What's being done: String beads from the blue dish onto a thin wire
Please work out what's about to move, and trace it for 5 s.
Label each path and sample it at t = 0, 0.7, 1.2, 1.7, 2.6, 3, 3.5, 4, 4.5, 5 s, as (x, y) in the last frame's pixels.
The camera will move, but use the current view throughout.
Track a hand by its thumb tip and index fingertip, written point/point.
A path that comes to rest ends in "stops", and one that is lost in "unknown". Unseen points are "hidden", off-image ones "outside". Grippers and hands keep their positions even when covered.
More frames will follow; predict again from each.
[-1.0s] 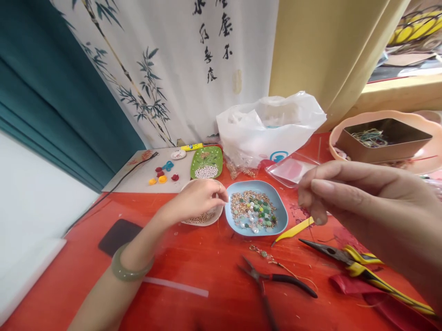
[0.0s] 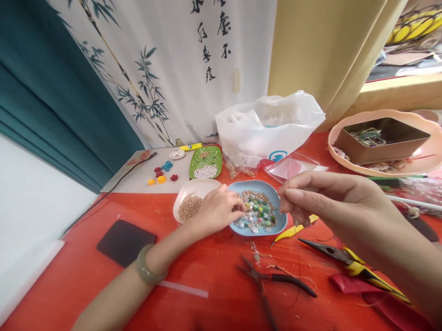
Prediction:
left hand: (245, 215)/(243, 213) (249, 196)/(247, 191) (249, 195)/(245, 191) (250, 198)/(246, 195) (206, 192)/(209, 193) (234, 203)/(235, 207) (236, 206)/(239, 209) stops
right hand: (282, 196)/(282, 202) (265, 206)/(270, 220) (270, 220)/(271, 232) (267, 219)/(269, 231) (261, 201)/(258, 199) (263, 199)/(261, 202) (267, 203)/(263, 211) (292, 216)/(290, 221) (318, 195)/(310, 207) (296, 185)/(285, 176)

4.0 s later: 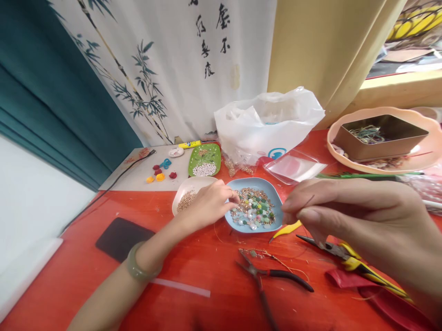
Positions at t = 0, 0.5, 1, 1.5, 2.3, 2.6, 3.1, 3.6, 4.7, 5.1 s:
thin wire with strung beads: (253, 254) (253, 251) (254, 249) (252, 247) (254, 246) (258, 246) (263, 246) (270, 247) stops
left hand: (235, 203)/(238, 207) (235, 204)/(239, 207) (235, 203)/(238, 206) (230, 196)/(239, 202) (237, 208)/(237, 210) (237, 206)/(238, 210) (250, 210)/(257, 210) (261, 209)/(260, 212) (253, 206)/(258, 210) (256, 212)/(262, 217)
right hand: (290, 212)/(288, 216) (317, 190)/(309, 203) (295, 181)/(284, 172) (292, 177)/(282, 170) (289, 177)/(287, 182) (288, 180)/(289, 189) (285, 182)/(292, 191) stops

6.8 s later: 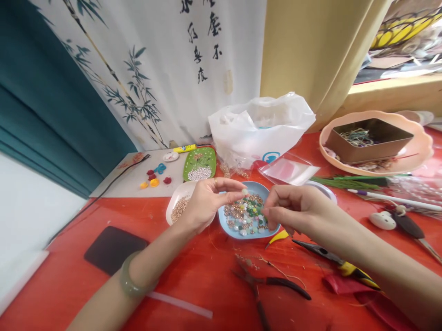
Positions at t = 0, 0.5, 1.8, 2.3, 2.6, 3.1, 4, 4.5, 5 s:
thin wire with strung beads: (247, 262) (249, 262) (252, 264) (249, 263) (249, 263) (249, 263) (247, 262) (250, 265) (263, 257)
left hand: (247, 195)/(244, 190) (243, 211)/(247, 207) (246, 198)/(247, 198) (246, 197)/(249, 193) (245, 195)/(245, 191) (245, 196)/(245, 192) (254, 203)/(251, 204) (272, 230)/(269, 227) (277, 244)/(276, 243)
right hand: (265, 214)/(270, 222) (267, 215)/(271, 222) (267, 203)/(273, 210) (266, 215)/(268, 221) (267, 216)/(269, 224) (267, 217)/(269, 223) (252, 209)/(257, 207) (272, 186)/(275, 200) (383, 117)/(405, 124)

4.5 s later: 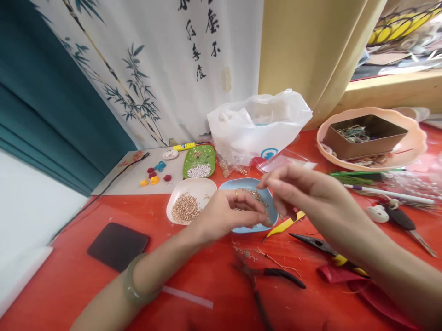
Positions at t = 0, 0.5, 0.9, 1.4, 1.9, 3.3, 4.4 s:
thin wire with strung beads: (247, 254) (259, 248) (262, 239) (288, 236) (296, 240) (290, 230) (296, 246)
left hand: (268, 221)/(266, 219) (273, 236)/(273, 235) (267, 224)/(264, 225) (256, 216)/(256, 217) (241, 212)/(248, 215) (247, 210)/(247, 213) (249, 198)/(245, 195)
right hand: (268, 179)/(270, 193) (376, 112)/(395, 119) (368, 121)/(381, 119) (349, 124)/(348, 126) (346, 120)/(341, 133) (281, 150)/(283, 161) (262, 213)/(262, 217)

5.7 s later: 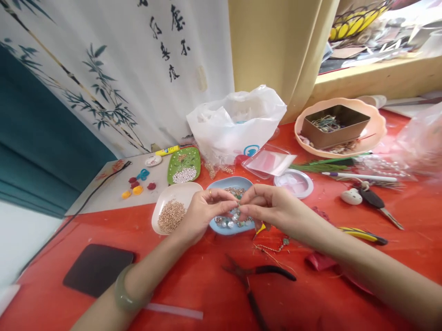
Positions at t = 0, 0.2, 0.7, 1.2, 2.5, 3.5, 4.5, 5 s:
thin wire with strung beads: (285, 242) (290, 242) (292, 243) (285, 243) (285, 248) (288, 250) (286, 258) (287, 259)
left hand: (238, 203)/(236, 202) (239, 204)/(236, 203) (214, 198)/(213, 200) (210, 201)/(210, 199) (182, 209)/(187, 209) (216, 196)/(214, 194) (232, 208)/(228, 204) (234, 209)/(228, 204)
right hand: (238, 208)/(243, 211) (242, 209)/(243, 216) (243, 216)/(243, 224) (242, 219)/(239, 227) (243, 206)/(247, 213) (243, 204)/(247, 213) (247, 214)/(247, 225) (248, 216)/(248, 226)

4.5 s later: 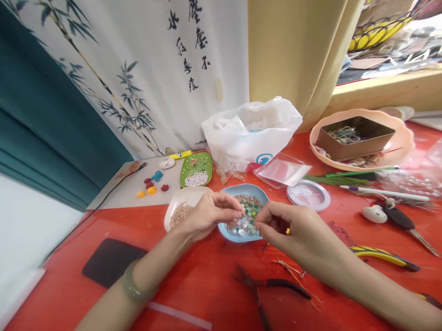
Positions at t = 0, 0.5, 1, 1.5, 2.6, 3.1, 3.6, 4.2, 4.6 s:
thin wire with strung beads: (301, 273) (302, 274) (308, 269) (311, 266) (299, 265) (297, 263) (300, 262) (303, 261) (311, 266)
left hand: (245, 216)/(240, 211) (247, 217)/(241, 212) (247, 218)/(244, 215) (231, 231)/(234, 226) (225, 199)/(226, 202) (228, 214)/(235, 220) (239, 218)/(243, 221) (250, 230)/(251, 231) (248, 207)/(245, 204)
right hand: (260, 224)/(260, 235) (261, 225)/(261, 236) (254, 217)/(250, 221) (263, 217)/(253, 219) (259, 212)/(260, 221) (258, 213)/(260, 220) (258, 211)/(258, 219) (261, 212)/(259, 221) (259, 212)/(260, 224)

